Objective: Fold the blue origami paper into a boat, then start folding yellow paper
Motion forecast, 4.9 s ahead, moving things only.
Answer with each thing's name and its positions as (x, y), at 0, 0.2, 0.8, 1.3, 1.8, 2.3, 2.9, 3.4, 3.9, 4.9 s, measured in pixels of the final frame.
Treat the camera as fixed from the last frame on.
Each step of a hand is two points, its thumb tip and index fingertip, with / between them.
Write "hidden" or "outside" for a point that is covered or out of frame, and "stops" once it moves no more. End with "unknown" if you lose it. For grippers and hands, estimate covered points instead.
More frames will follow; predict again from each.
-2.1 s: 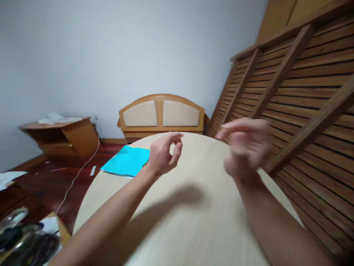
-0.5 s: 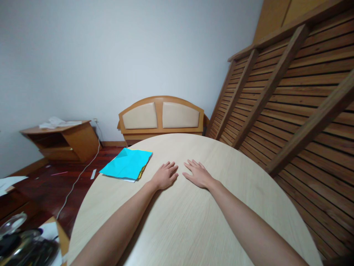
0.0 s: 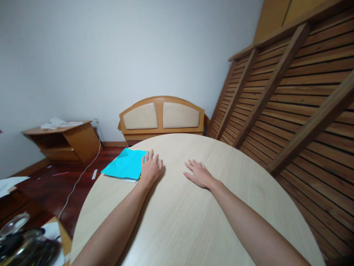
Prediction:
blue origami paper: (128, 163) (129, 163) (130, 163) (166, 167) (180, 174) (190, 186) (187, 190) (187, 187) (188, 189) (186, 182)
left hand: (161, 160)/(159, 156) (158, 161)/(154, 157) (157, 162)/(153, 156) (190, 178)/(188, 180) (178, 174)/(173, 164) (187, 180)/(184, 169) (182, 176)/(184, 166) (182, 177)/(179, 167) (179, 176)/(176, 167) (177, 175)/(175, 164)
right hand: (183, 173)/(185, 164) (184, 173)/(185, 164) (184, 173)/(185, 164) (195, 156)/(192, 153) (192, 175)/(191, 168) (186, 178)/(186, 169) (183, 184)/(180, 170) (189, 176)/(192, 164) (185, 180)/(188, 166) (185, 184)/(186, 169)

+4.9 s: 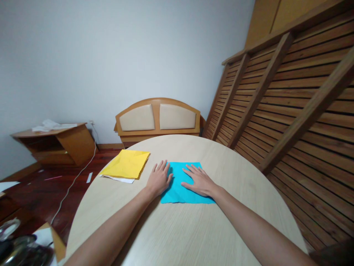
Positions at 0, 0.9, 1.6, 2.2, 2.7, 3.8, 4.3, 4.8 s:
blue origami paper: (183, 182) (182, 185) (185, 190) (181, 185) (182, 182) (182, 176) stops
left hand: (173, 175)/(171, 165) (178, 184)/(177, 176) (176, 178)/(172, 168) (179, 181)/(175, 169) (177, 183)/(176, 170) (179, 187)/(180, 175) (180, 204)/(182, 179) (177, 192)/(179, 181)
right hand: (181, 184)/(183, 169) (180, 193)/(179, 174) (185, 182)/(188, 167) (182, 190)/(179, 174) (185, 184)/(183, 171) (189, 203)/(183, 175) (189, 201)/(183, 174) (190, 200)/(185, 174)

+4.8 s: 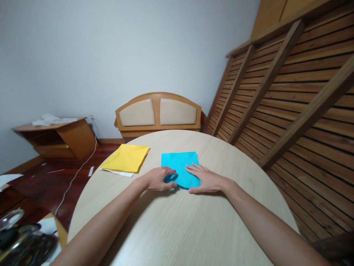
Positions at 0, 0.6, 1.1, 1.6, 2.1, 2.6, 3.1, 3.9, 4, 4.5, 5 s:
blue origami paper: (181, 169) (181, 169) (180, 165) (181, 161) (181, 158) (182, 159) (182, 162) (181, 168) stops
left hand: (177, 186)/(178, 176) (164, 176)/(165, 177) (164, 168)/(158, 173) (165, 163)/(163, 163) (164, 163)/(162, 158) (166, 168)/(166, 156) (170, 170)/(178, 162) (178, 174)/(179, 174) (179, 175)/(178, 175) (178, 175)/(177, 177) (175, 174)/(175, 176)
right hand: (190, 193)/(185, 169) (195, 186)/(189, 171) (198, 174)/(193, 170) (198, 164)/(203, 168) (199, 161)/(199, 162) (199, 161)/(199, 153) (197, 161)/(195, 155) (182, 175)/(182, 173) (182, 175)/(182, 174) stops

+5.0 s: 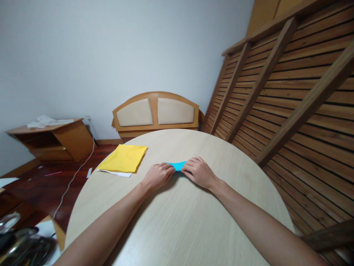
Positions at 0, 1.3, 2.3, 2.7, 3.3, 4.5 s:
right hand: (182, 171)/(183, 172) (182, 171)/(182, 172) (192, 172)/(189, 167) (182, 175)/(182, 176) (190, 170)/(188, 171) (190, 171)/(189, 172)

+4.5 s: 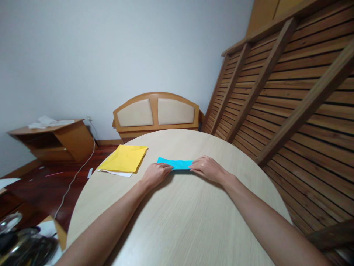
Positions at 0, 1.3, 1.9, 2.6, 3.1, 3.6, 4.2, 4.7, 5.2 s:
blue origami paper: (179, 165) (180, 168) (181, 164) (183, 162) (183, 157) (182, 160) (181, 166) (182, 174) (181, 175)
left hand: (171, 171)/(173, 171) (177, 176)/(177, 177) (169, 170)/(171, 170) (171, 164)/(172, 162) (177, 164)/(175, 160) (177, 163)/(173, 167) (175, 162)/(174, 162) (172, 164)/(174, 164) (172, 164)/(174, 164)
right hand: (191, 171)/(189, 172) (186, 178)/(182, 174) (192, 169)/(188, 168) (192, 163)/(188, 162) (191, 156)/(188, 157) (189, 156)/(187, 157) (187, 164)/(187, 160) (188, 165)/(185, 163) (187, 163)/(185, 160)

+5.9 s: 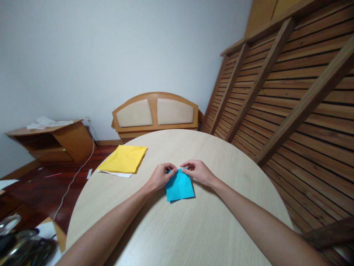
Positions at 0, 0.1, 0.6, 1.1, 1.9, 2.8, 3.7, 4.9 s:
blue origami paper: (180, 185) (181, 186) (184, 186) (187, 185) (182, 185) (182, 186) (176, 183) (181, 186)

